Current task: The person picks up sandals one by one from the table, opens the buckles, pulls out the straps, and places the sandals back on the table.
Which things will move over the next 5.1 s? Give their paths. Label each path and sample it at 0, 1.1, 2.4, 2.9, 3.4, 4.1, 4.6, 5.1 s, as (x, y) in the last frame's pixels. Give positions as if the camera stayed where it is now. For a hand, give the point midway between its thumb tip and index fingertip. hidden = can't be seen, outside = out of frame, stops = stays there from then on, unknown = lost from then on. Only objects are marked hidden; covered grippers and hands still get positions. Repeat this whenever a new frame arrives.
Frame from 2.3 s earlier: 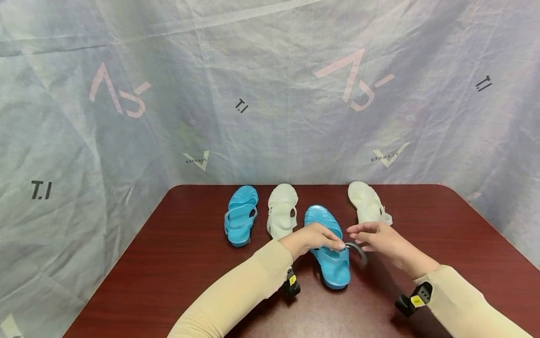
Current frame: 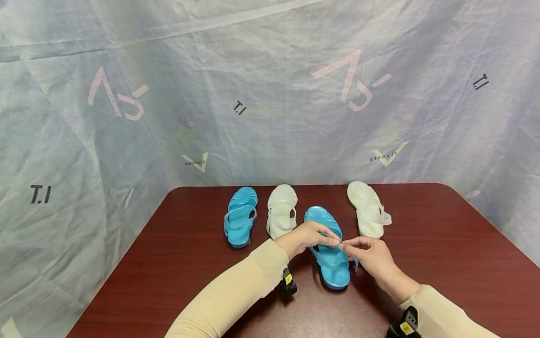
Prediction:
left hand: (341, 242) (341, 241) (340, 245) (338, 247) (335, 247) (326, 246) (326, 247) (333, 245)

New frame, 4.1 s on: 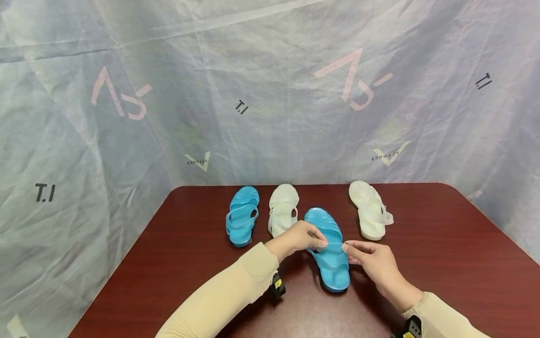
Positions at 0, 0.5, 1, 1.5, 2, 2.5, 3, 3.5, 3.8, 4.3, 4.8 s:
left hand: (328, 245) (327, 246) (335, 244) (342, 246) (341, 246) (334, 244) (319, 234) (311, 243) (301, 257) (312, 270) (324, 273)
right hand: (345, 245) (346, 244) (345, 245) (345, 245) (345, 245) (346, 245) (346, 245) (351, 253) (350, 259) (349, 262) (345, 267)

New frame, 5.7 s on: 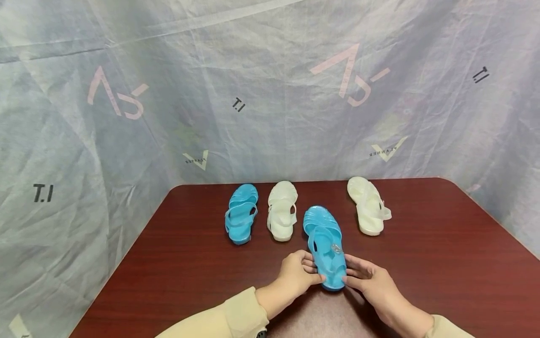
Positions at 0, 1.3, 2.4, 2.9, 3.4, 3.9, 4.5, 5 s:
blue sandal: (326, 248) (326, 246) (326, 238) (327, 234) (328, 227) (328, 220) (328, 215) (329, 211)
left hand: (324, 271) (322, 270) (322, 260) (323, 255) (323, 246) (324, 239) (325, 231) (325, 227)
right hand: (342, 268) (342, 266) (342, 257) (343, 252) (344, 243) (345, 236) (347, 229) (348, 227)

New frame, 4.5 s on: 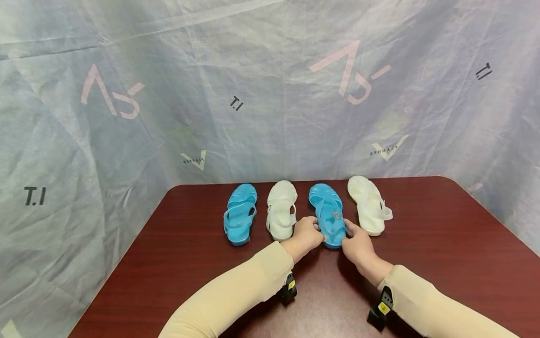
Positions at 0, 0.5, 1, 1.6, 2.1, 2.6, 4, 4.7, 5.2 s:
left hand: (325, 232) (325, 227) (325, 224) (326, 224) (325, 221) (327, 222) (314, 197) (301, 195) (291, 194)

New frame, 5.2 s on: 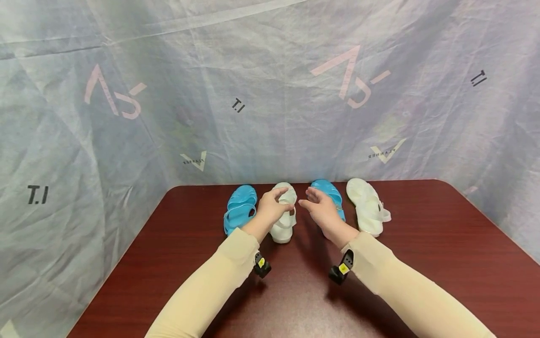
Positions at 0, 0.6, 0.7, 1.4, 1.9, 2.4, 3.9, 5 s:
left hand: (291, 196) (276, 203) (274, 204) (274, 214) (277, 216) (279, 218) (280, 223) (281, 226)
right hand: (306, 194) (297, 203) (296, 204) (292, 219) (293, 221) (295, 224) (296, 227) (297, 230)

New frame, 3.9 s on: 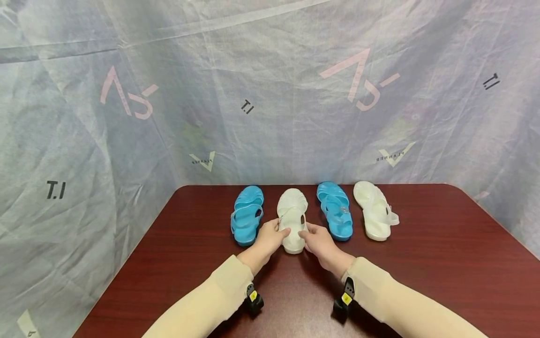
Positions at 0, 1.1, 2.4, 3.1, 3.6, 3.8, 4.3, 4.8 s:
left hand: (287, 224) (288, 227) (287, 232) stops

